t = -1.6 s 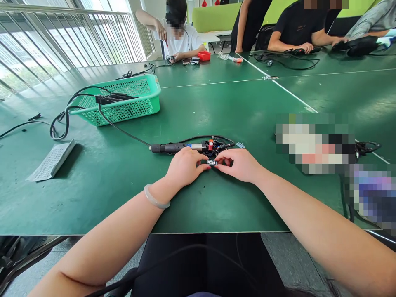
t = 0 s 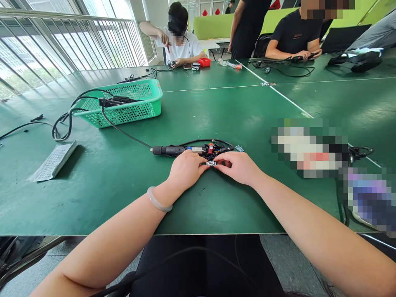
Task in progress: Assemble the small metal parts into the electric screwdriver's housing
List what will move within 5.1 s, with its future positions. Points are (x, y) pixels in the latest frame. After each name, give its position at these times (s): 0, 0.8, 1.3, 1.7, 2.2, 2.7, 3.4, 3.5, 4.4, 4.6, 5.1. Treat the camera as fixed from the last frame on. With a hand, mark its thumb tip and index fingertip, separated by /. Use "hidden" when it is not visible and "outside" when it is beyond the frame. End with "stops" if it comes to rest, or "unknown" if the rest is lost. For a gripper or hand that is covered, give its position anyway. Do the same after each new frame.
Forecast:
black electric screwdriver with open housing: (194, 150) (194, 150) (194, 150) (194, 150) (194, 150) (194, 150) (194, 150) (194, 150) (191, 157) (185, 161) (156, 170)
small metal switch part: (211, 163) (211, 164) (211, 163) (211, 163) (210, 163) (207, 164) (207, 164) (206, 164) (196, 166) (185, 173) (140, 192)
left hand: (209, 165)/(206, 162) (209, 166)/(206, 162) (209, 166)/(206, 163) (209, 166)/(206, 162) (212, 159)/(208, 162) (209, 160)/(208, 162) (208, 158)/(210, 160) (209, 159)/(209, 159) (200, 170)/(202, 167) (186, 176)/(191, 175) (135, 194)/(142, 189)
right hand: (215, 165)/(212, 164) (216, 166)/(213, 164) (216, 166)/(213, 163) (216, 165)/(213, 163) (212, 167)/(214, 167) (205, 169)/(211, 171) (206, 166)/(212, 171) (208, 163)/(212, 169) (216, 168)/(211, 154) (209, 181)/(204, 165) (163, 201)/(162, 190)

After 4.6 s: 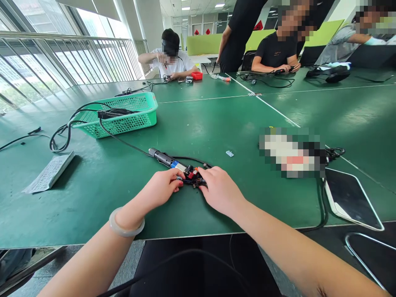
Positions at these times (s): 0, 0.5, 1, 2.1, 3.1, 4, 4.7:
black electric screwdriver with open housing: (179, 167) (152, 177) (134, 183) (133, 184) (133, 183) (134, 183) (151, 171)
small metal switch part: (179, 178) (137, 198) (122, 202) (118, 206) (113, 209) (112, 208) (153, 199)
left hand: (180, 181)/(185, 180) (132, 200)/(139, 196) (116, 210)/(122, 201) (115, 211)/(119, 206) (116, 210)/(118, 205) (116, 209)/(116, 204) (157, 200)/(159, 200)
right hand: (202, 185)/(197, 170) (159, 206)/(157, 195) (136, 218)/(139, 202) (132, 219)/(136, 201) (131, 221)/(136, 202) (134, 218)/(137, 200) (177, 187)/(169, 177)

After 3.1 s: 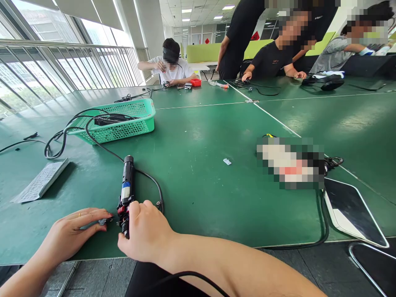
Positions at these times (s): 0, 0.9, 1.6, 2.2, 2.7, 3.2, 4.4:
black electric screwdriver with open housing: (126, 194) (127, 194) (145, 181) (175, 175) (186, 168) stops
small metal switch part: (104, 221) (103, 221) (146, 211) (189, 198) (204, 186) (190, 178) (189, 178)
left hand: (107, 223)/(110, 216) (107, 222)/(107, 216) (150, 212)/(152, 212) (189, 201)/(192, 201) (206, 189)/(208, 188) (195, 179)/(197, 176) (188, 177)/(194, 170)
right hand: (122, 235)/(128, 214) (125, 233)/(129, 212) (171, 199)/(163, 187) (205, 182)/(194, 167) (216, 172)/(204, 160) (216, 167)/(206, 160) (203, 175)/(202, 179)

